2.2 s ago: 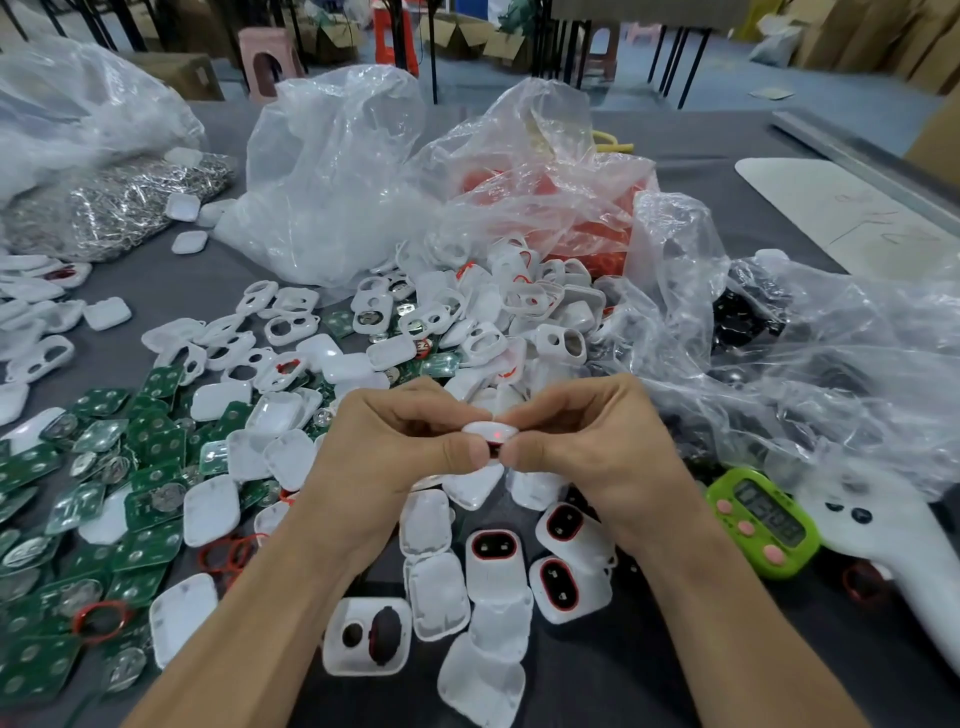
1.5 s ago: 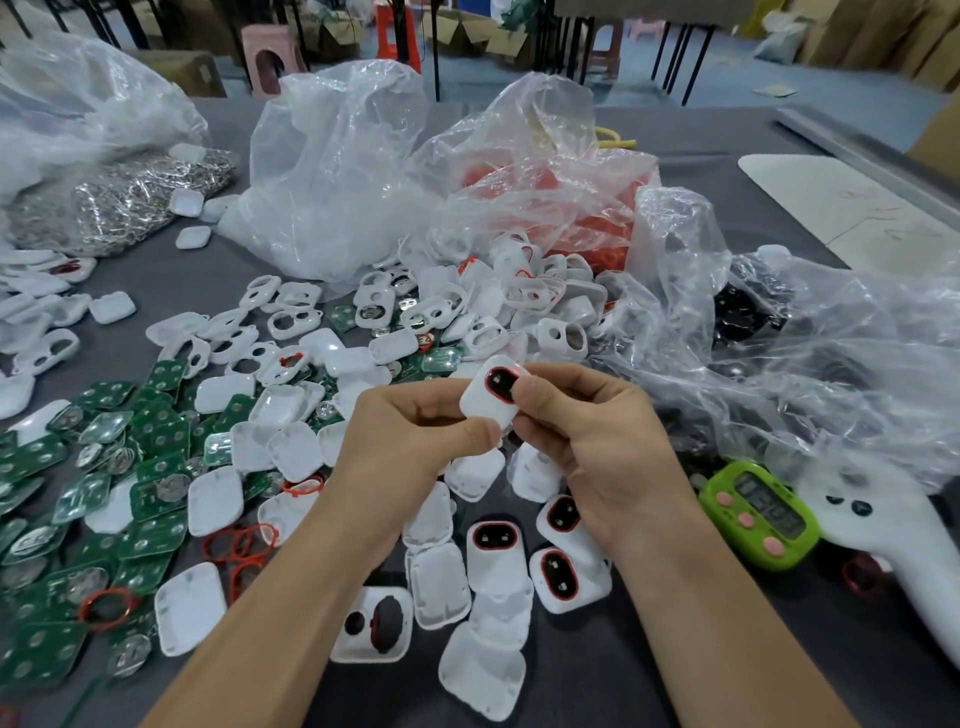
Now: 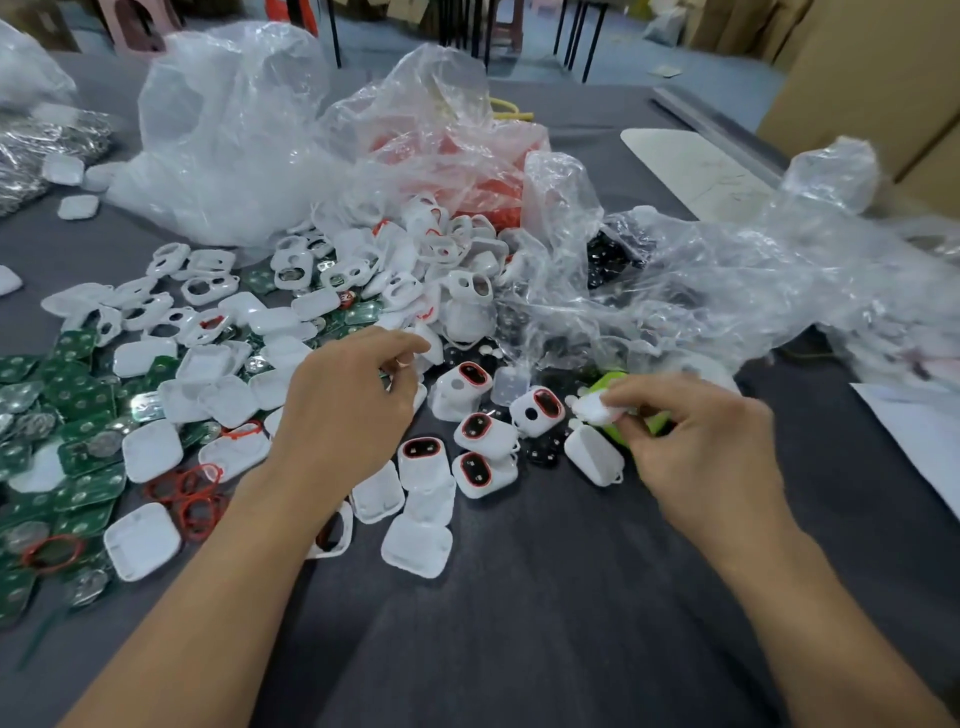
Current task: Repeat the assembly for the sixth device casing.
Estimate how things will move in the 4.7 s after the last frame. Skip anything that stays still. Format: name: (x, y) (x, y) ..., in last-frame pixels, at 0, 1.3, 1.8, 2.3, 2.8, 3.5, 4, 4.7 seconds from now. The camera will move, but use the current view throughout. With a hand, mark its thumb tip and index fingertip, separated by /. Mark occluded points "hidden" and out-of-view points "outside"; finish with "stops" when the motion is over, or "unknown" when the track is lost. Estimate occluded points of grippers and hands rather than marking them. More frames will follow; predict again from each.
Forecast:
assembled white device with red-rimmed black face: (597, 405) (584, 424) stops
assembled white device with red-rimmed black face: (423, 461) (419, 448) (402, 365) stops
white front casing shell: hidden hidden hidden hidden (381, 324) (234, 294) (374, 333) (383, 355)
red oval ring: hidden hidden hidden hidden hidden (354, 391) (407, 341) (401, 338)
left hand: (405, 366)/(430, 342) (318, 335)/(284, 268) (329, 342)/(294, 284) (302, 332)/(295, 295) (361, 314)/(382, 294) (211, 281)/(215, 282) (384, 323)/(370, 308) (393, 334)/(384, 331)
right hand: (617, 420)/(599, 398) (426, 486)/(387, 431) (456, 385)/(444, 364) (371, 282)/(368, 287) (367, 289)/(367, 304) (369, 370)/(341, 381) (411, 337)/(413, 337) (406, 341)/(394, 341)

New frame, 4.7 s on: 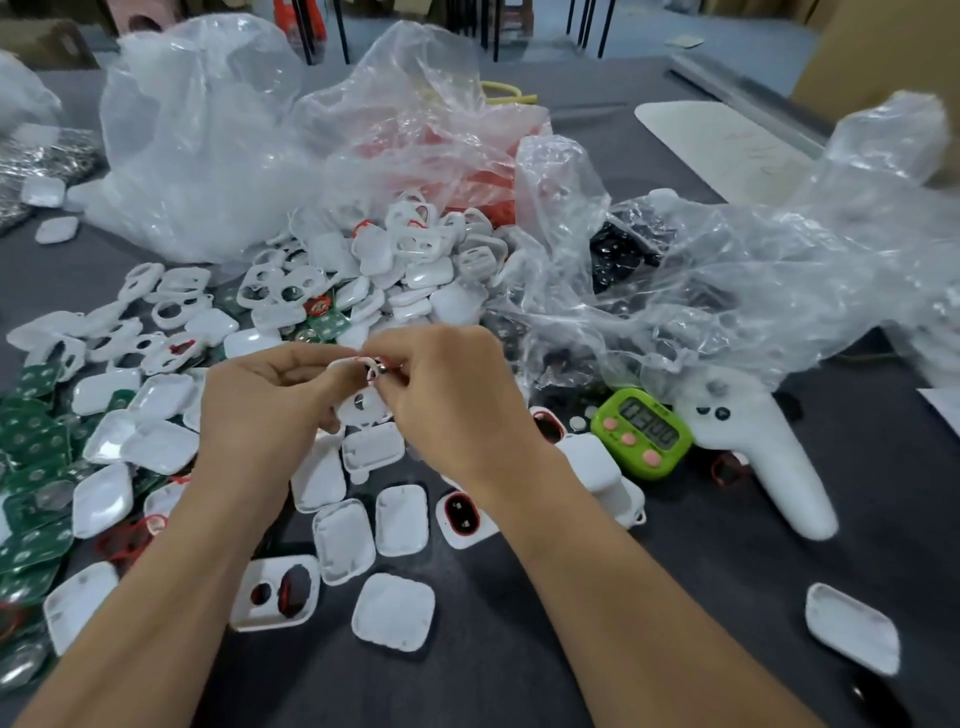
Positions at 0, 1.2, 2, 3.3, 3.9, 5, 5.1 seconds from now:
white front casing shell: (357, 384) (368, 390) (355, 392) (366, 379) (336, 369) (361, 376) (366, 375)
red oval ring: (377, 365) (367, 373) (364, 379) (366, 364) (336, 354) (361, 361) (365, 361)
left hand: (368, 360)/(357, 357) (355, 378)/(364, 356) (354, 394)/(367, 362) (374, 381)/(379, 342) (347, 374)/(343, 354) (365, 375)/(371, 352) (370, 376)/(374, 348)
right hand: (382, 368)/(368, 368) (366, 364)/(351, 356) (359, 403)/(364, 371) (377, 374)/(378, 368) (473, 391)/(475, 371) (415, 331)/(404, 332) (414, 349)/(406, 336)

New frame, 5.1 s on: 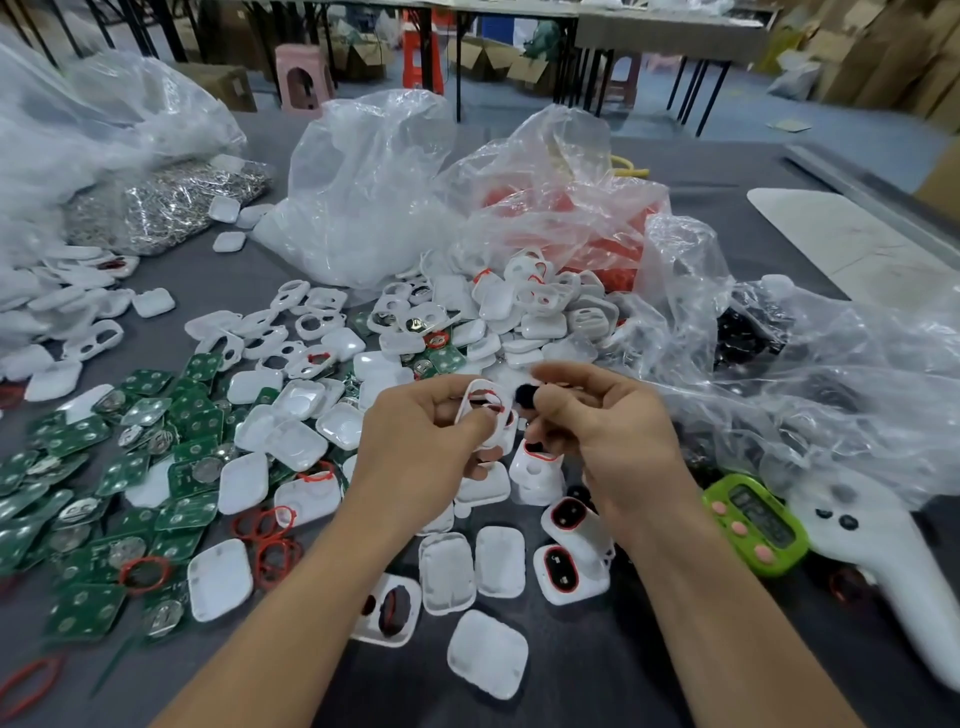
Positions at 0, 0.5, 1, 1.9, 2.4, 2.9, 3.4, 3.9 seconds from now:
white front casing shell: (485, 413) (497, 414) (498, 421) (502, 428) (370, 367) (335, 366) (335, 363) (343, 361)
black oval insert: (526, 396) (504, 402) (495, 408) (502, 416) hidden hidden hidden hidden
left hand: (486, 413)/(497, 389) (505, 417)/(528, 392) (496, 421)/(538, 398) (499, 414)/(535, 406) (385, 357)/(400, 357) (347, 352)/(353, 347) (353, 353)/(356, 348) (363, 359)/(368, 351)
right hand: (532, 396)/(530, 383) (516, 395)/(517, 395) (503, 396)/(513, 406) (515, 419)/(501, 400) (525, 374)/(505, 356) (453, 333)/(433, 345) (452, 389)/(436, 374) (430, 383)/(413, 378)

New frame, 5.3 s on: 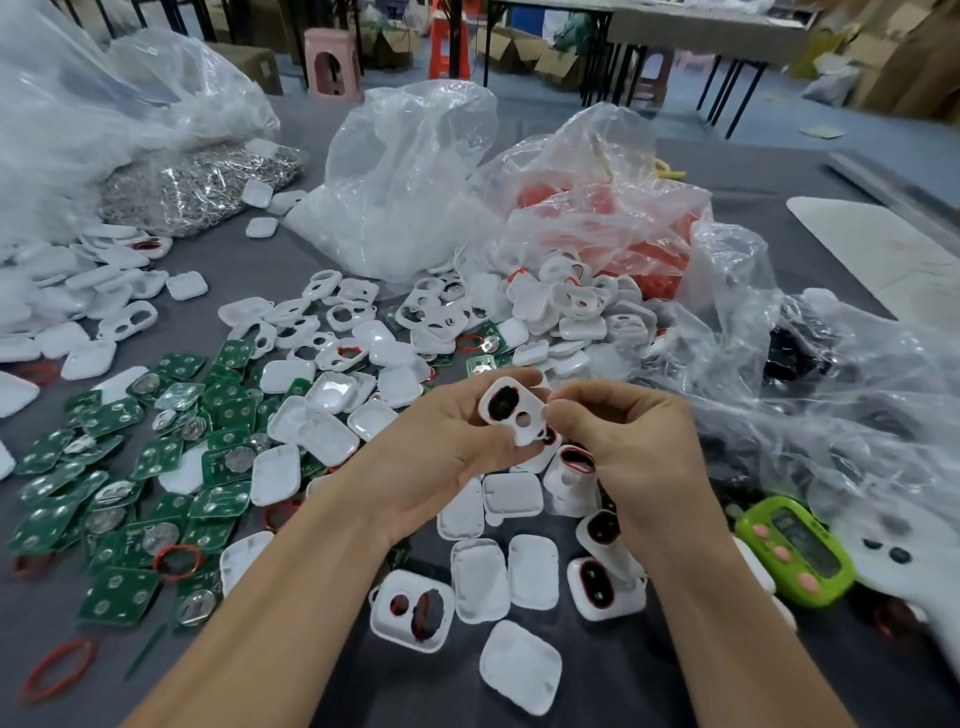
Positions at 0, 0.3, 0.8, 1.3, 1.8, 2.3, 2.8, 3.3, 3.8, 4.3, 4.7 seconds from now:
white front casing shell: (513, 411) (516, 412) (517, 418) (519, 422) (518, 422) (514, 422) (510, 426) (494, 420) (506, 415) (523, 444) (518, 435)
translucent silicone pad: hidden hidden hidden hidden hidden hidden hidden (605, 366) (603, 359) (532, 405) (520, 422)
left hand: (520, 443)/(540, 384) (530, 441)/(548, 406) (522, 445)/(546, 421) (515, 453)/(550, 421) (529, 458)/(559, 421) (518, 432)/(546, 414) (513, 439)/(537, 419) (498, 428)/(518, 413) (495, 416)/(532, 401) (509, 448)/(549, 430) (499, 383)/(557, 412)
right hand: (542, 409)/(546, 403) (532, 412)/(537, 412) (532, 416)/(532, 423) (524, 416)/(555, 408) (552, 397)/(542, 392) (552, 403)/(543, 395) (535, 411)/(539, 433) (622, 358)/(606, 364) (618, 339)/(615, 333) (562, 424)/(550, 412) (544, 437)/(534, 418)

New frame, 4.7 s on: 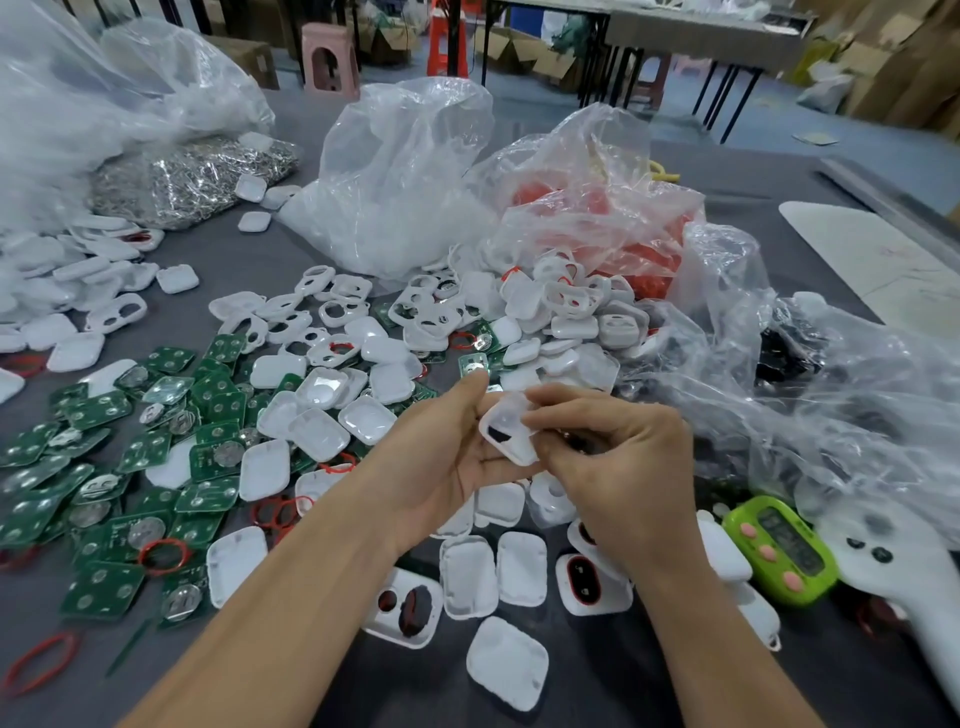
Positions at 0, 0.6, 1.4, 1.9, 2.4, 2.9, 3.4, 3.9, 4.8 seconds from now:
white front casing shell: (509, 432) (511, 430) (518, 436) (510, 416) (524, 426) (537, 390) (479, 360) (392, 321) (490, 382)
translucent silicone pad: (510, 419) (511, 429) (518, 435) (510, 416) (524, 425) (535, 386) (478, 357) (390, 320) (490, 378)
green circuit board with coin battery: (474, 365) (474, 365) (474, 365) (474, 365) (474, 365) (472, 365) (470, 365) (468, 365) (552, 386)
left hand: (490, 380)/(548, 409) (500, 439)/(546, 405) (520, 441)/(553, 419) (498, 420)/(543, 398) (513, 411)/(548, 406) (537, 403)/(551, 356) (463, 351)/(496, 335) (373, 310)/(412, 304) (473, 359)/(512, 354)
right hand: (534, 434)/(524, 415) (553, 424)/(526, 412) (537, 408)/(537, 391) (521, 412)/(528, 417) (541, 405)/(534, 419) (538, 400)/(530, 419) (566, 372)/(561, 396) (470, 368)/(466, 362) (538, 415)/(549, 359)

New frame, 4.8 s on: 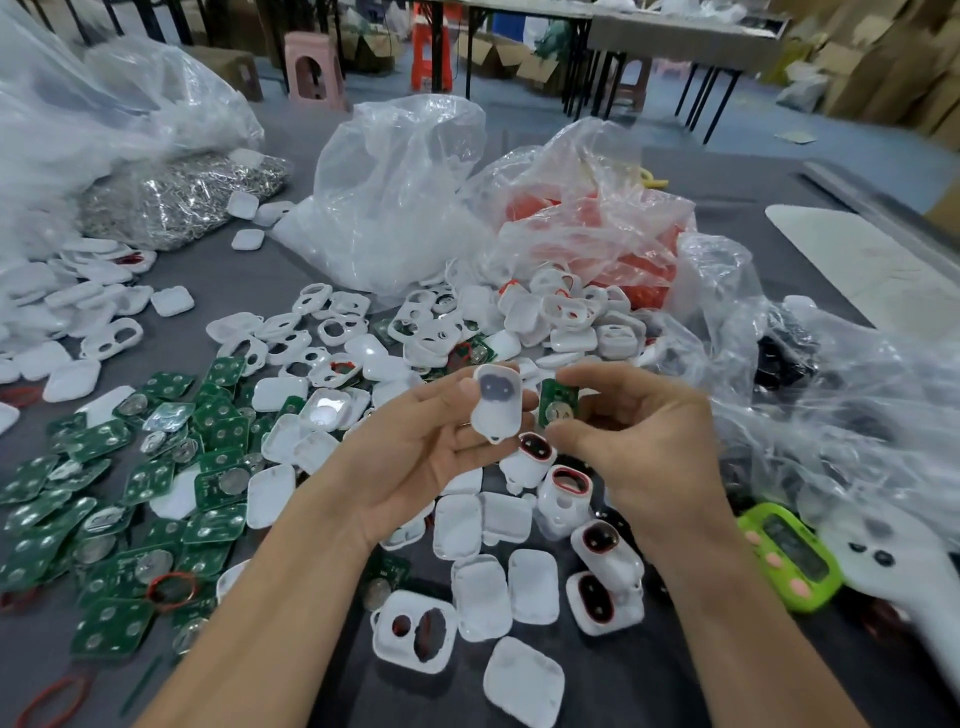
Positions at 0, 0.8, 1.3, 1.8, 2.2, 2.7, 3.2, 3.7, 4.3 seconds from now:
white front casing shell: (497, 402) (508, 426) (515, 420) (520, 426) stops
green circuit board with coin battery: (558, 404) (521, 418) (517, 414) (526, 421) stops
left hand: (479, 380)/(518, 373) (505, 406)/(541, 391) (506, 405)/(535, 390) (513, 413)/(543, 395) (514, 411)/(543, 394) (518, 418)/(544, 400) (526, 412)/(549, 391) (522, 419)/(541, 393) (524, 430)/(545, 399)
right hand: (546, 433)/(555, 378) (514, 446)/(522, 384) (533, 422)/(543, 408) (520, 447)/(528, 415) (527, 444)/(535, 413) (522, 449)/(528, 418) (552, 409)/(556, 383) (524, 447)/(533, 406) (528, 444)/(531, 413)

